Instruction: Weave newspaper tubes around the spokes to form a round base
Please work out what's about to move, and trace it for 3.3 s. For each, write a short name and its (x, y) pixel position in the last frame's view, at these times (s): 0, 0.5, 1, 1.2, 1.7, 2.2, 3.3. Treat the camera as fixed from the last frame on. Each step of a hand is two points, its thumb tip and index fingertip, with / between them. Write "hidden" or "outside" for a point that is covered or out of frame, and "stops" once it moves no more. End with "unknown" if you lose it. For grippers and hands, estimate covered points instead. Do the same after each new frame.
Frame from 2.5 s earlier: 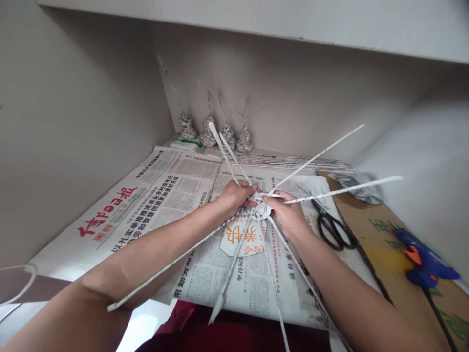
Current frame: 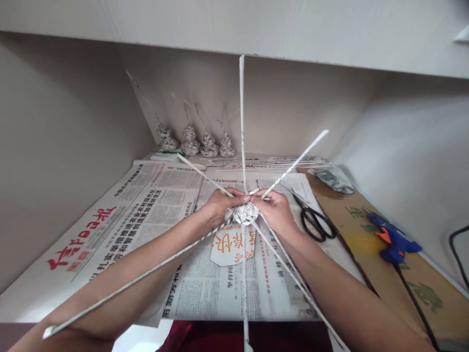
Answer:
woven newspaper-tube base with spokes: (245, 213) (248, 217) (248, 218) (246, 218) (242, 209) (247, 211) (234, 196)
left hand: (252, 199)/(246, 198) (254, 202)/(248, 201) (254, 208)/(249, 204) (253, 206)/(248, 204) (248, 196)/(243, 195) (253, 197)/(249, 196) (238, 182)/(233, 183)
right hand: (251, 197)/(251, 198) (251, 196)/(251, 194) (250, 197)/(250, 198) (249, 197)/(249, 195) (250, 196)/(253, 192) (255, 195)/(257, 193) (262, 190)/(256, 189)

